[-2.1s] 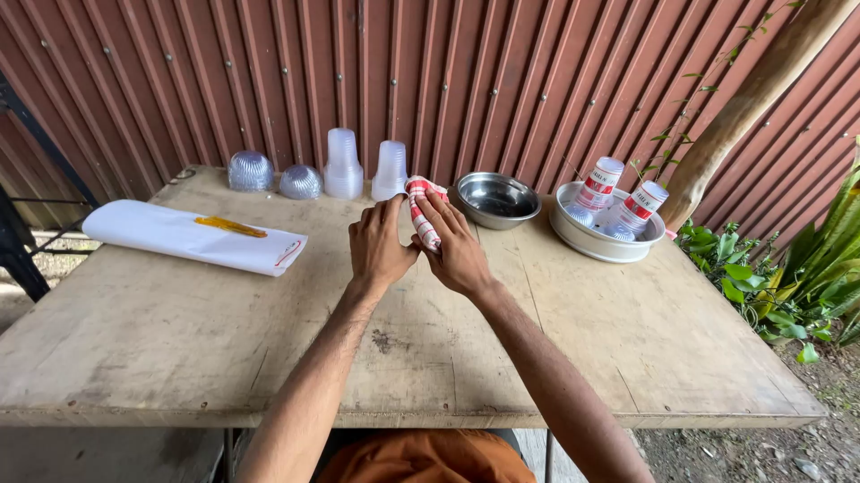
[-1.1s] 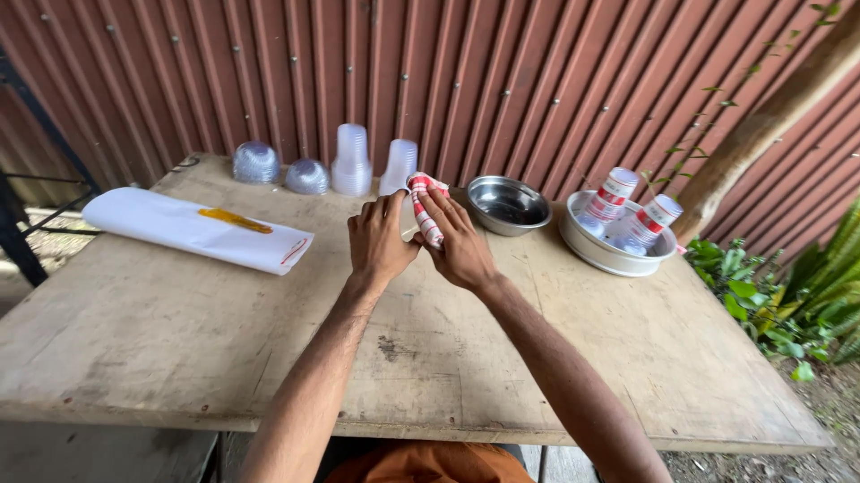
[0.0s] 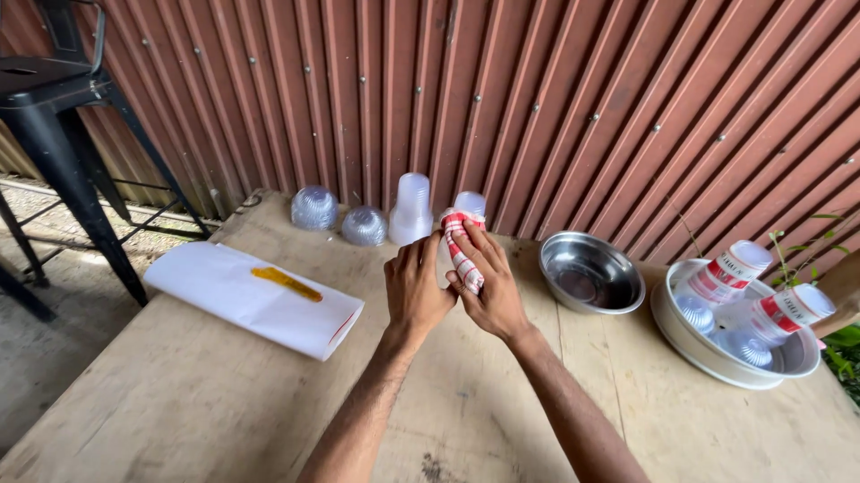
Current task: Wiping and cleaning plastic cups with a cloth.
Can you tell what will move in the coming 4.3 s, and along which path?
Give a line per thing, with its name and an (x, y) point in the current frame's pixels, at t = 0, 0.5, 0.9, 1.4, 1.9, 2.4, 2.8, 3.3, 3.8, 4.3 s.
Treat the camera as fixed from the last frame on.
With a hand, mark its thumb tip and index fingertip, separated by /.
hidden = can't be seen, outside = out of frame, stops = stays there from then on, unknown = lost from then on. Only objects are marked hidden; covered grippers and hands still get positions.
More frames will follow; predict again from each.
red and white checked cloth: (461, 247) (498, 216) (513, 202) (507, 204) (520, 210) (506, 206) (528, 216) (553, 214) (542, 206) (520, 195)
clear plastic cup: (445, 262) (467, 223) (490, 222) (487, 222) (504, 241) (508, 239) (510, 238) (512, 209) (512, 207) (483, 193)
left hand: (451, 282)/(441, 232) (476, 240)/(462, 196) (499, 239)/(495, 195) (488, 238)/(486, 202) (516, 250)/(506, 221) (483, 248)/(481, 213) (513, 249)/(506, 222) (530, 212)/(493, 184) (524, 203)/(534, 202) (504, 196)/(510, 186)
right hand: (446, 274)/(452, 232) (485, 238)/(484, 213) (503, 217)/(503, 192) (497, 225)/(499, 194) (514, 212)/(505, 196) (495, 229)/(491, 201) (519, 211)/(512, 203) (536, 206)/(538, 192) (536, 205)/(540, 184) (504, 223)/(515, 188)

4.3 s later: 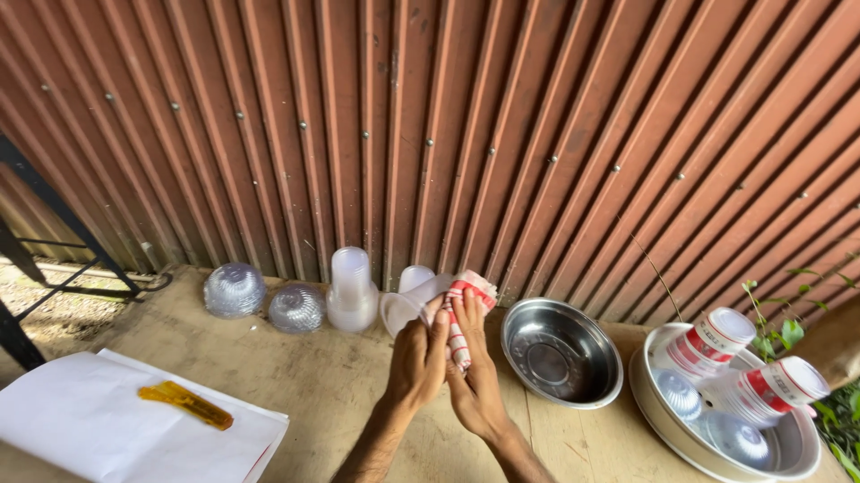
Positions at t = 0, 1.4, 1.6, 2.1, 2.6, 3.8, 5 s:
red and white checked cloth: (464, 311) (413, 446) (395, 456) outside (423, 433) (454, 309) (474, 329)
clear plastic cup: (415, 306) (368, 446) (365, 470) outside (362, 438) (432, 327) (456, 364)
left hand: (441, 314)/(452, 290) (390, 452)/outside (341, 462)/outside outside (373, 437)/outside (406, 322)/(446, 307) (424, 326)/(470, 338)
right hand: (443, 353)/(456, 300) outside/(382, 416) outside/(349, 453) (403, 480)/outside outside/(395, 415) (483, 332)/(450, 303) (525, 315)/(463, 318)

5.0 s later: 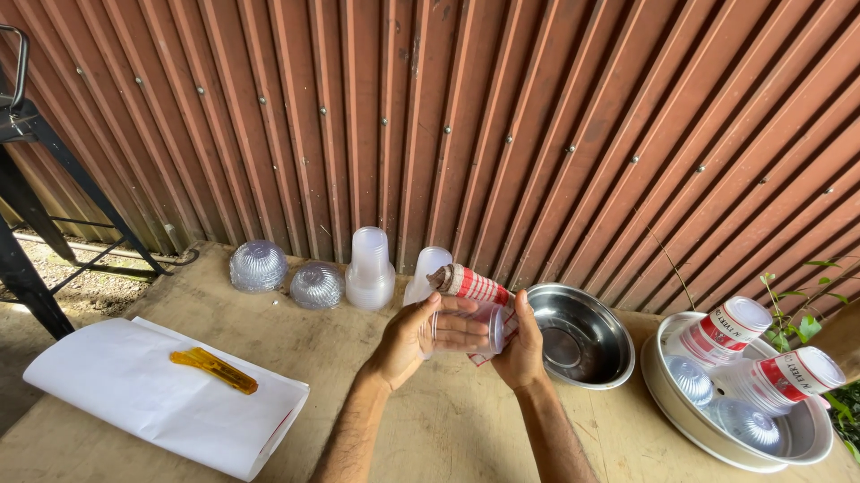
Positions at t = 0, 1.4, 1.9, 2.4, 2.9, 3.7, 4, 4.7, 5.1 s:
red and white checked cloth: (481, 298) (461, 277) (474, 287) (455, 296) (448, 312) (462, 356) (467, 360) (454, 350) (461, 348)
clear plastic cup: (464, 327) (413, 297) (430, 307) (431, 305) (438, 310) (442, 392) (433, 381) (427, 385) (428, 377)
left hand: (435, 291)/(478, 305) (462, 327)/(461, 287) (492, 356)/(473, 315) (466, 326)/(452, 343) (474, 321)/(462, 369) (450, 321)/(429, 364) (429, 311)/(416, 356) (452, 307)/(426, 339) (433, 289)/(416, 330)
right hand: (530, 285)/(472, 288) (459, 336)/(452, 288) (491, 347)/(472, 283) (460, 318)/(456, 286) (474, 308)/(447, 293) (460, 335)/(446, 342) (448, 337)/(451, 349) (432, 352)/(436, 342) (442, 345)/(448, 346)

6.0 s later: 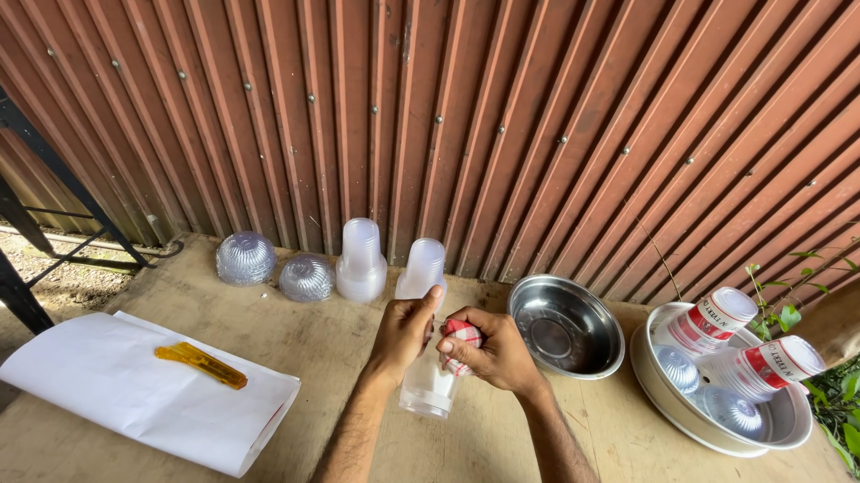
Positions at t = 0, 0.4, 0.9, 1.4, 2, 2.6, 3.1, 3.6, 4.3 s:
red and white checked cloth: (460, 343) (453, 340) (452, 343) (465, 340) (468, 335) (479, 323) (494, 314) (475, 287) (490, 285)
clear plastic cup: (431, 374) (428, 369) (427, 377) (427, 360) (434, 357) (466, 329) (468, 319) (428, 312) (468, 322)
left hand: (440, 288)/(428, 334) (416, 278)/(410, 330) (449, 298)/(435, 340) (400, 275)/(406, 329) (399, 282)/(416, 335) (435, 304)/(458, 318) (465, 325)/(450, 351) (454, 308)/(483, 326) (512, 321)/(516, 298)
right hand: (439, 347)/(447, 340) (429, 342)/(436, 339) (432, 348)/(441, 339) (445, 333)/(444, 331) (453, 317)/(451, 323) (493, 291)/(465, 319) (511, 277)/(478, 282) (465, 316)/(454, 281) (511, 302)/(495, 275)

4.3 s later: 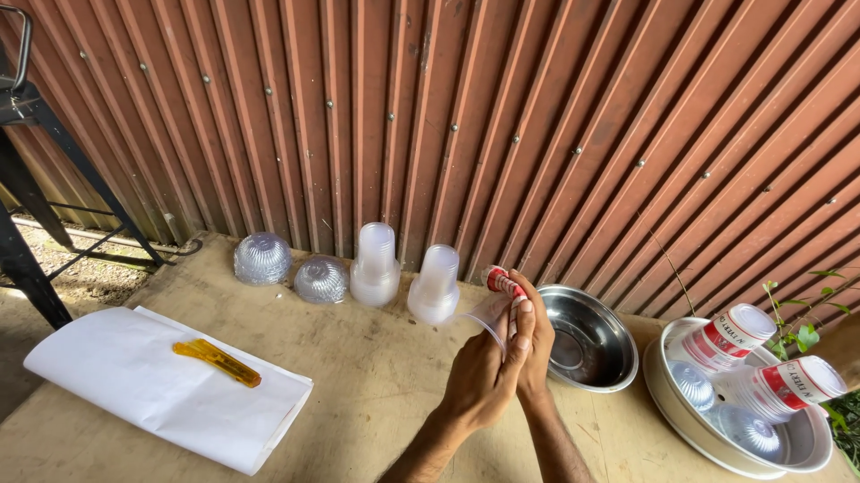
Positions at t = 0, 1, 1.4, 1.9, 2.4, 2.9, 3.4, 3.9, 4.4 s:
red and white checked cloth: (505, 287) (481, 291) (478, 302) (474, 300) (500, 311) (514, 333) (456, 285) stops
clear plastic cup: (484, 322) (460, 297) (492, 320) (497, 326) (498, 352) (475, 342) (429, 295) (433, 301) (414, 294)
left hand: (529, 322)/(531, 301) (466, 314)/(475, 273) (464, 316)/(499, 291) (469, 310)/(511, 304) (476, 309)/(523, 339) (452, 298)/(494, 331) (461, 306)/(471, 334) (475, 311)/(474, 332) (449, 297)/(446, 328)
right hand: (526, 305)/(510, 278) (535, 311)/(494, 283) (545, 311)/(489, 287) (547, 308)/(479, 285) (540, 298)/(485, 294) (527, 327)/(504, 305) (467, 319)/(460, 282) (489, 309)/(470, 282) (443, 337)/(457, 293)

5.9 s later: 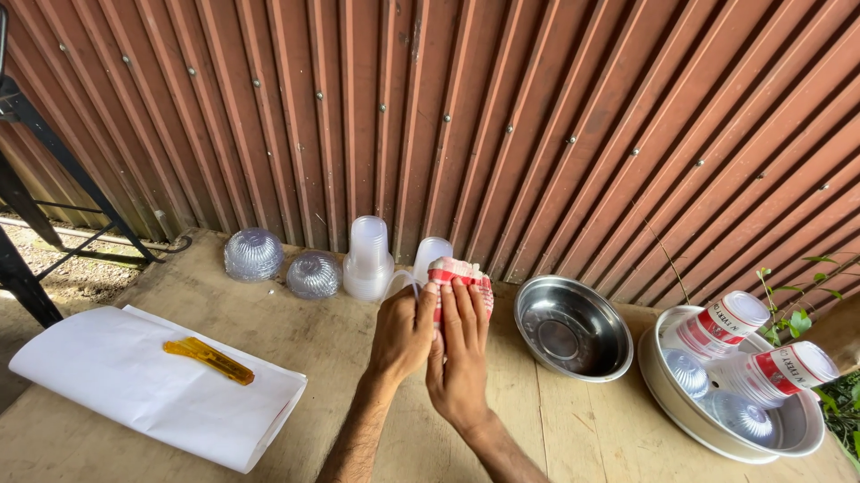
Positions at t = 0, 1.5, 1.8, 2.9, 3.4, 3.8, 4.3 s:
red and white checked cloth: (460, 284) (450, 329) (472, 326) (457, 279) (475, 312) (479, 331) (449, 324)
clear plastic cup: (407, 288) (479, 334) (471, 315) (408, 280) (448, 306) (459, 341) (427, 313)
left hand: (431, 286)/(436, 308) (470, 326)/(489, 330) (471, 329)/(490, 311) (449, 302)/(440, 266) (467, 324)/(478, 317) (450, 331)/(478, 344) (440, 297)/(417, 347)
right hand: (435, 334)/(444, 290) (478, 297)/(453, 316) (500, 285)/(454, 298) (465, 328)/(457, 286) (503, 291)/(479, 262) (499, 293)/(454, 281) (448, 326)/(437, 286)

